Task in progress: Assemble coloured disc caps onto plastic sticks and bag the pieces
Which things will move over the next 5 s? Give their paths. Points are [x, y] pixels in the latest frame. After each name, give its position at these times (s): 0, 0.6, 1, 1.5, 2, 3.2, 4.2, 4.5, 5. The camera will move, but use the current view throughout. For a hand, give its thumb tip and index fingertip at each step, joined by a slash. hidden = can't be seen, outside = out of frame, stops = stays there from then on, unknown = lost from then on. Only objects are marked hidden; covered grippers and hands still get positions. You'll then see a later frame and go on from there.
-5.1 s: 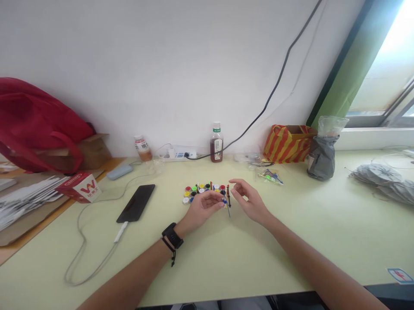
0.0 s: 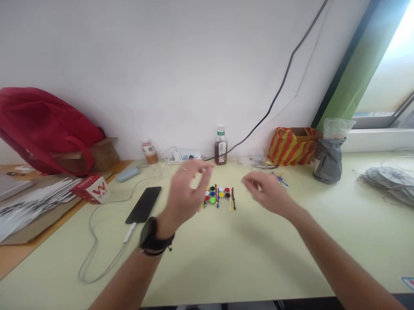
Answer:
black plastic stick: [234, 201] [234, 203] [238, 190] [234, 196] [232, 190] [227, 193] [228, 197] [225, 198] [228, 203]
left hand: [212, 176]/[213, 167] [226, 203]/[232, 202] [224, 201]/[230, 195] [223, 197]/[222, 192] [227, 202]/[225, 191] [226, 198]/[225, 195] [227, 198]/[227, 193] [224, 195]/[225, 194] [226, 199]/[226, 198]
right hand: [246, 183]/[244, 185] [240, 199]/[238, 204] [241, 192]/[241, 196] [235, 201]/[235, 197] [236, 192]/[236, 196] [240, 190]/[234, 191] [237, 197]/[231, 186] [240, 196]/[233, 190] [238, 195]/[245, 214]

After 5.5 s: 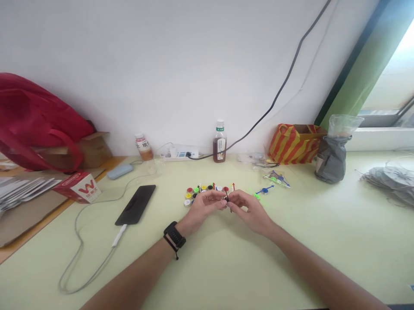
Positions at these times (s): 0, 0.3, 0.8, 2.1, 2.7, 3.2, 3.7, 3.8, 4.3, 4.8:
black disc cap: [226, 199] [226, 199] [227, 200] [247, 197] hidden hidden hidden hidden hidden hidden
black plastic stick: [228, 202] [227, 204] [229, 204] [244, 193] hidden hidden hidden hidden hidden hidden
yellow disc cap: hidden hidden hidden [220, 197] [224, 203] [232, 216] stops
yellow plastic stick: [234, 197] [234, 197] [234, 197] [234, 197] [234, 197] [235, 198] [237, 198] [238, 198] [239, 194] [241, 186]
left hand: [226, 203]/[226, 197] [226, 202]/[225, 195] [226, 203]/[226, 196] [218, 203]/[222, 195] [223, 207]/[226, 205] [233, 220]/[236, 217] [233, 219]/[237, 215] [232, 219]/[236, 216] [232, 219]/[234, 219] [233, 218]/[236, 214]
right hand: [228, 203]/[227, 202] [230, 200]/[229, 194] [236, 199]/[231, 200] [250, 197]/[250, 200] [238, 198]/[233, 197] [236, 197]/[234, 200] [242, 192]/[239, 195] [242, 192]/[239, 194] [241, 189]/[240, 192] [243, 183]/[244, 186]

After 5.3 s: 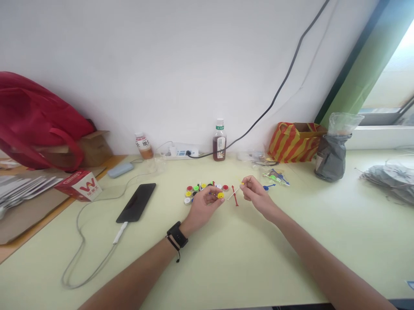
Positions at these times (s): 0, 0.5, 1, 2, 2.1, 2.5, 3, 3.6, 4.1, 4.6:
yellow disc cap: [221, 195] [218, 193] [221, 195] [226, 200] [229, 201] [226, 197] [225, 197] [225, 196] [224, 197] [228, 198]
yellow plastic stick: [241, 185] [227, 195] [226, 194] [228, 198] [228, 208] [228, 202] [227, 203] [227, 202] [226, 204] [228, 198]
left hand: [225, 199]/[222, 194] [224, 197]/[219, 192] [228, 202]/[224, 192] [231, 207]/[225, 203] [231, 206]/[228, 205] [227, 200]/[225, 195] [226, 199]/[224, 193] [224, 197]/[224, 193] [224, 197]/[223, 194] [228, 201]/[225, 198]
right hand: [241, 185]/[243, 187] [237, 201]/[234, 202] [236, 192]/[229, 190] [233, 193]/[229, 191] [234, 192]/[230, 190] [238, 190]/[232, 186] [232, 195]/[237, 202] [233, 196]/[230, 185] [232, 197]/[243, 214] [227, 200]/[227, 203]

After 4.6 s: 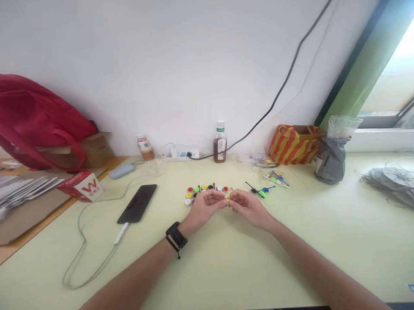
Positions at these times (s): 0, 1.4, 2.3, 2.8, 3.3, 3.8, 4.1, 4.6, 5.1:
white disc cap: [220, 188] [224, 203] [223, 198] [226, 204] [230, 202] [227, 197] stops
white plastic stick: hidden [238, 184] [229, 196] [229, 202] [232, 209] [229, 206] stops
right hand: [228, 202]/[227, 204] [241, 190]/[245, 197] [233, 194]/[234, 198] [233, 194]/[233, 197] [238, 190]/[235, 182] [236, 192]/[250, 214] [231, 198]/[233, 203] [233, 198]/[232, 201] [232, 198]/[241, 211]

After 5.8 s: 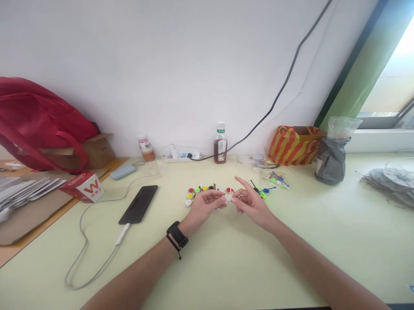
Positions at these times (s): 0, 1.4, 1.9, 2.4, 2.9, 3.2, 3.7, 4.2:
white disc cap: [228, 198] [254, 182] hidden hidden hidden hidden hidden hidden
white plastic stick: [230, 199] hidden [245, 190] hidden hidden hidden hidden hidden
red disc cap: [230, 190] [230, 190] [230, 190] [230, 190] [230, 190] [230, 198] [230, 211] [224, 205]
red plastic stick: [239, 199] [239, 199] [239, 199] [234, 196] [239, 190] [242, 191] [236, 187] [235, 189]
left hand: [227, 200]/[226, 196] [231, 212]/[232, 215] [232, 215]/[233, 218] [232, 216]/[233, 219] [233, 217]/[233, 220] [228, 210]/[232, 200] [229, 213]/[236, 214] [232, 209]/[230, 205]
right hand: [234, 199]/[231, 188] [252, 187]/[252, 190] [254, 195]/[251, 197] [241, 199]/[239, 205] [241, 195]/[236, 186] [240, 190]/[241, 190] [240, 188]/[239, 192] [241, 190]/[235, 192]

